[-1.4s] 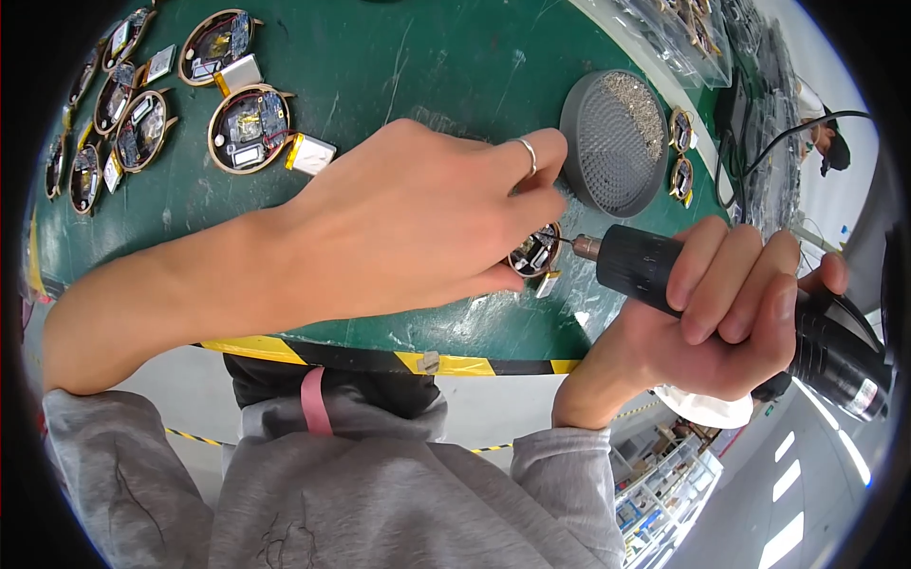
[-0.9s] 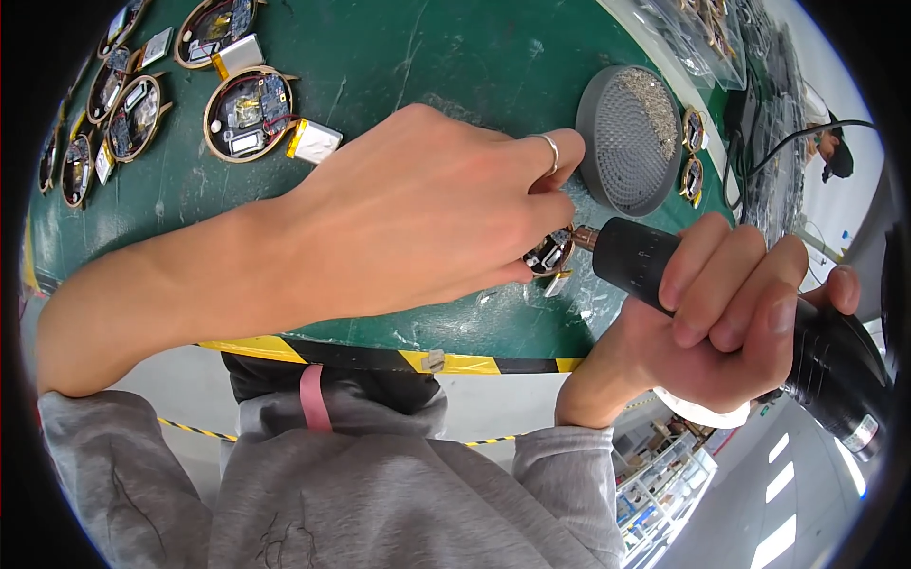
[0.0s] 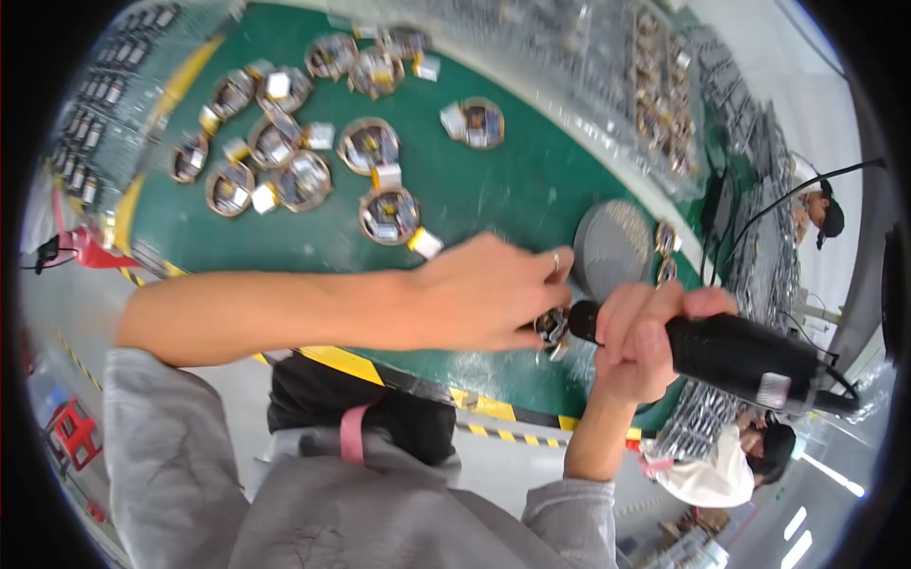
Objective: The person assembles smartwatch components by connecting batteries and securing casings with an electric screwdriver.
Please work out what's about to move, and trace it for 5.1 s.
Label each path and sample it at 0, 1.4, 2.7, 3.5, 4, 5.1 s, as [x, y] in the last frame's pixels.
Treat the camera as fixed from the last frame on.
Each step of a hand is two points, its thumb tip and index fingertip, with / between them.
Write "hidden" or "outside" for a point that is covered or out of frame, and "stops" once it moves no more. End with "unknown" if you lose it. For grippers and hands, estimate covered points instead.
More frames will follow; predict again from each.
black electric screwdriver: [697, 349] [701, 306] [711, 340] [696, 341] [700, 351] [671, 336]
open rose-gold watch case with battery: [480, 124] [521, 190] [557, 322] [551, 322] [547, 322] [550, 304]
left hand: [532, 338]/[554, 299] [480, 213]/[502, 190] [538, 308]/[551, 288] [533, 310]/[538, 302] [518, 336]/[553, 297] [509, 324]/[549, 304]
right hand: [654, 333]/[705, 299] [687, 292]/[698, 257] [737, 318]/[762, 299] [720, 326]/[750, 296] [709, 344]/[757, 307] [693, 341]/[723, 298]

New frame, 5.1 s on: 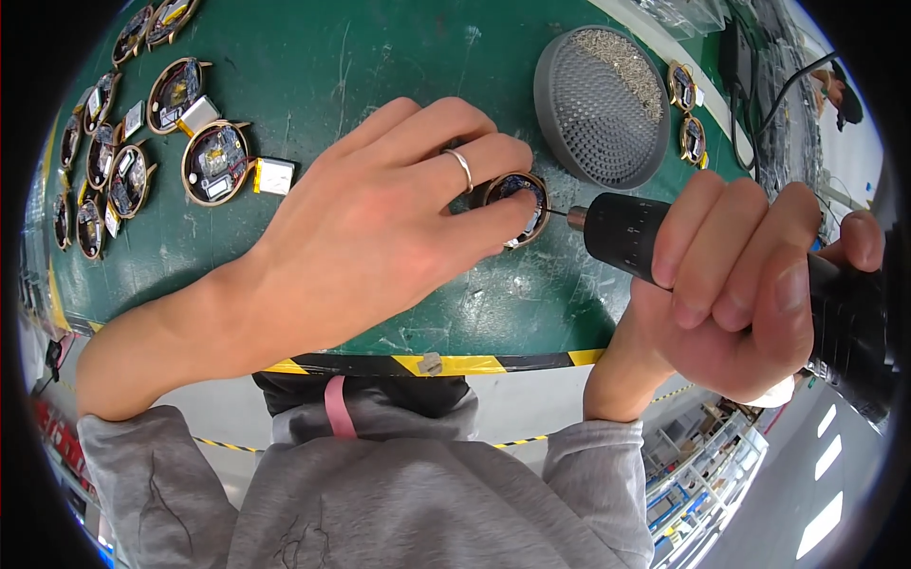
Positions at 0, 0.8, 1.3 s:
black electric screwdriver: [754, 282] [736, 256] [797, 229]
right hand: [794, 292]/[871, 216] [761, 258]/[842, 216] [825, 180]/[856, 158]

